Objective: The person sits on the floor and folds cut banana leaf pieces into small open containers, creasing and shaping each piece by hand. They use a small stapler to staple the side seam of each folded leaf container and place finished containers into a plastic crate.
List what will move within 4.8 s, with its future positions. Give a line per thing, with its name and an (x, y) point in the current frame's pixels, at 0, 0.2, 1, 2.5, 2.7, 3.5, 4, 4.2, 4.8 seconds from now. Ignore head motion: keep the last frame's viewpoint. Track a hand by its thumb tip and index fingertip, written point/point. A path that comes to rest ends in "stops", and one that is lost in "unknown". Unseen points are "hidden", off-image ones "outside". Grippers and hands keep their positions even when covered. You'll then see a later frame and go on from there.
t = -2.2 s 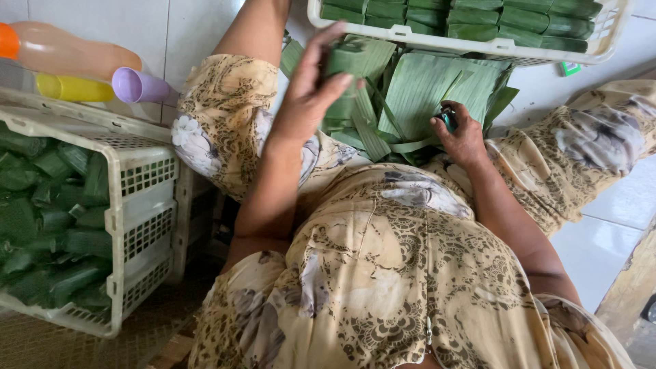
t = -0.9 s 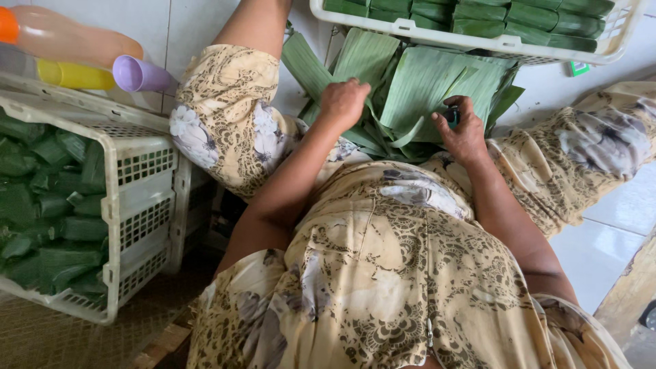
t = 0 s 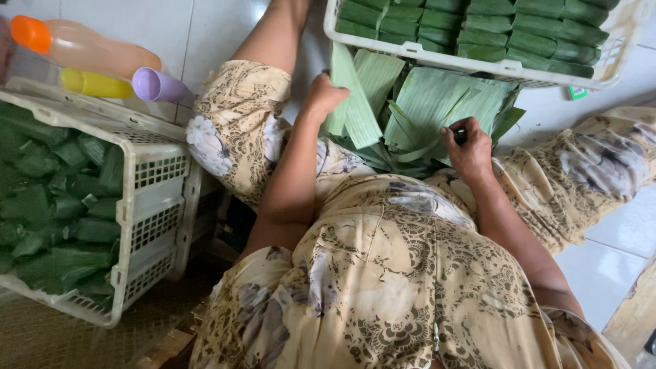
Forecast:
small teal stapler: (460, 134) (438, 138) (430, 125) hidden hidden (429, 130) (441, 118) (439, 123) (433, 137)
narrow banana leaf strips: (352, 94) (380, 113) (359, 93) (393, 97) (394, 95) (373, 110) (403, 87) (389, 85) (395, 117)
small dark green leaf roll: hidden hidden hidden hidden hidden (397, 104) (408, 123) (404, 121) (406, 126)
left hand: (350, 88)/(346, 80) (387, 116)/(391, 97) (360, 79)/(357, 70) (402, 121)/(395, 122) (403, 118)/(402, 114) (390, 95)/(393, 88) (402, 108)/(412, 101) (399, 106)/(406, 100) (408, 124)/(412, 119)
right hand: (443, 129)/(456, 129) (423, 136)/(422, 130) (416, 120)/(422, 113) outside unknown

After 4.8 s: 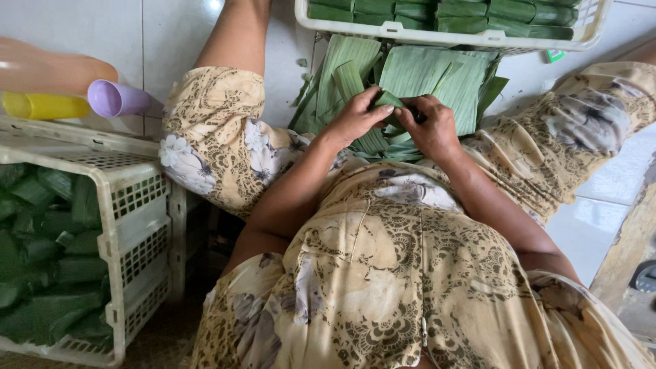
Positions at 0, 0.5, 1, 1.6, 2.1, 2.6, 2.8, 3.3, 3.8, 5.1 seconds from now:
small teal stapler: (418, 116) (434, 117) (464, 101) (443, 103) (450, 110) (423, 123) (436, 119) (444, 107) hidden hidden
narrow banana leaf strips: (388, 106) (407, 119) (437, 97) (417, 96) hidden hidden hidden hidden hidden hidden
small dark green leaf roll: (390, 109) (407, 120) (437, 98) (416, 98) hidden hidden hidden hidden hidden hidden
wide banana leaf wrapper: (422, 76) (422, 76) (421, 85) (422, 99) (417, 102) (416, 101) (425, 105) (420, 137) (406, 145) (421, 150)
left hand: (391, 106)/(395, 100) (400, 85)/(396, 79) (386, 70)/(379, 72) (390, 79)/(400, 59) (409, 110)/(407, 89) (413, 106)/(395, 69) (403, 103)/(400, 76) (406, 121)/(406, 98) (392, 105)/(397, 100) (407, 101)/(411, 111)
right hand: (398, 114)/(404, 99) (414, 125)/(417, 111) (443, 102)/(448, 90) (421, 100)/(426, 88) (427, 101)/(425, 93) (400, 121)/(412, 92) (415, 117)/(425, 95) (421, 103)/(426, 98) (413, 100)/(414, 102) (425, 108)/(427, 110)

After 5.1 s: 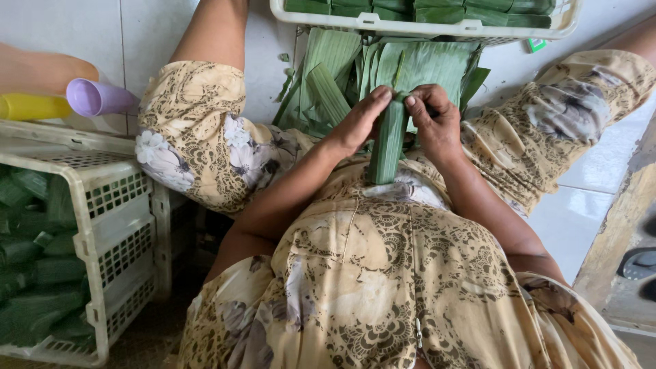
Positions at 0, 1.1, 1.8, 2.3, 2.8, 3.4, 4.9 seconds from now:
small teal stapler: hidden (402, 137) (420, 123) (422, 140) (431, 122) (425, 144) (406, 140)
wide banana leaf wrapper: (388, 140) (364, 154) (368, 148) (385, 99) (392, 146) (393, 155) (374, 145)
left hand: (390, 94)/(395, 105) (392, 117)/(384, 117) (383, 109)/(393, 116) (396, 110)/(384, 77) (389, 117)/(398, 108) (400, 132)/(393, 117) (381, 114)/(381, 120)
right hand: (409, 101)/(411, 103) (388, 150)/(401, 119) (409, 121)/(414, 95) (407, 136)/(413, 117) (407, 117)/(410, 113) (404, 136)/(406, 130) (393, 147)/(402, 115)

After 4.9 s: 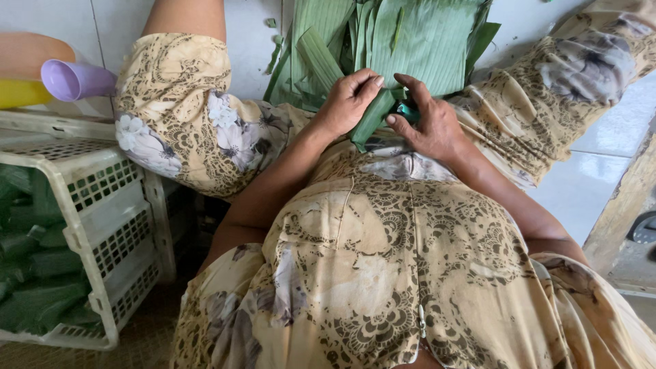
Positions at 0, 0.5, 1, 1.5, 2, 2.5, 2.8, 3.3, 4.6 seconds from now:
small teal stapler: (407, 110) (396, 116) (395, 109) (398, 107) (405, 91) (409, 78) (355, 62) (339, 90) (398, 54)
wide banana leaf wrapper: (373, 117) (368, 124) (372, 123) (374, 119) (338, 101) hidden hidden hidden hidden
narrow banana leaf strips: hidden hidden hidden (322, 27) (322, 27) (322, 27) (322, 27) (331, 29) (354, 62)
left hand: (380, 82)/(379, 89) (387, 91)/(382, 91) (395, 91)/(385, 95) (391, 91)/(386, 94) (341, 70)/(346, 80) outside (282, 24)/(273, 21) (323, 26)/(311, 20) (354, 57)/(362, 31)
right hand: (393, 118)/(402, 82) (383, 124)/(396, 96) (386, 118)/(401, 101) (389, 115)/(405, 101) (394, 98)/(399, 80) (396, 80)/(404, 69) (340, 73)/(356, 64) (336, 99)/(337, 91) (376, 54)/(375, 57)

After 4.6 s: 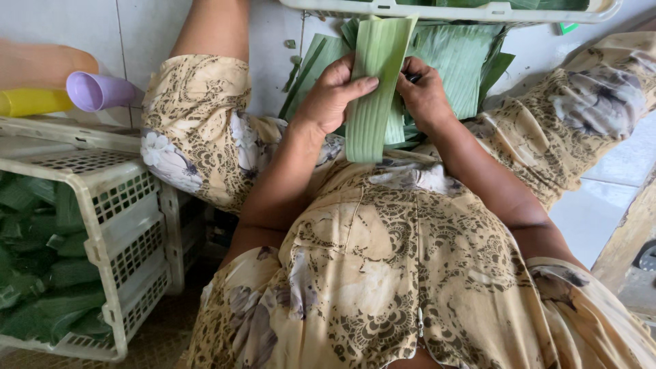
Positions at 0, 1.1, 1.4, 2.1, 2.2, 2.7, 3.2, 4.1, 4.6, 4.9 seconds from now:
small teal stapler: (412, 77) hidden hidden (420, 114) (419, 114) (418, 113) (417, 113) (457, 77) (465, 72) (466, 73)
narrow banana leaf strips: (374, 89) (370, 71) (362, 63) (375, 89) (378, 66) (385, 54) (392, 83) (442, 70) (461, 63) (469, 64)
small dark green leaf roll: hidden hidden outside (383, 65) (388, 76) (387, 88) (392, 94) (429, 74) (434, 65) (438, 65)
wide banana leaf wrapper: (451, 64) (451, 64) (451, 64) (451, 64) (451, 64) (451, 64) (451, 64) (451, 64) (434, 80) (453, 80)
left hand: (371, 81)/(379, 56) (366, 82)/(377, 69) (358, 69)/(372, 52) (369, 57)/(377, 48) (375, 65)/(384, 52) (382, 71)/(392, 67) (377, 76)/(392, 66) (371, 61)/(370, 53) (372, 57)/(369, 53) (350, 60)/(356, 49)

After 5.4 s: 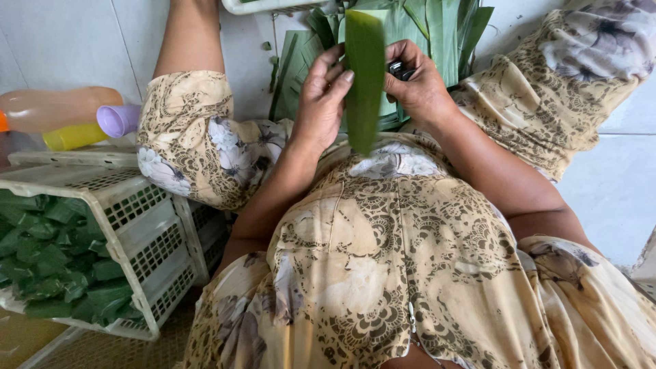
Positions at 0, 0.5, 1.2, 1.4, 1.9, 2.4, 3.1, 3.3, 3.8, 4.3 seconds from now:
small teal stapler: (400, 71) (417, 73) (407, 83) (409, 86) (414, 87) (419, 88) (424, 76) (416, 86) (397, 108) (383, 108)
wide banana leaf wrapper: (366, 77) (361, 71) (353, 77) (340, 93) (342, 111) (332, 127) (333, 129) (328, 117) (302, 142) (293, 162)
left hand: (348, 73)/(348, 52) (369, 80)/(366, 67) (368, 76)/(368, 50) (370, 81)/(363, 58) (372, 61)/(375, 61) (379, 79)/(382, 69) (388, 74)/(386, 75) (369, 62)/(391, 68) (372, 89)/(369, 91) (375, 102)/(369, 103)
right hand: (377, 74)/(382, 61) (402, 65)/(393, 54) (385, 84)/(389, 63) (383, 85)/(387, 69) (390, 58)/(393, 63) (392, 91)/(402, 79) (397, 73)/(401, 72) (407, 58)/(410, 61) (380, 122)/(391, 83) (381, 124)/(393, 102)

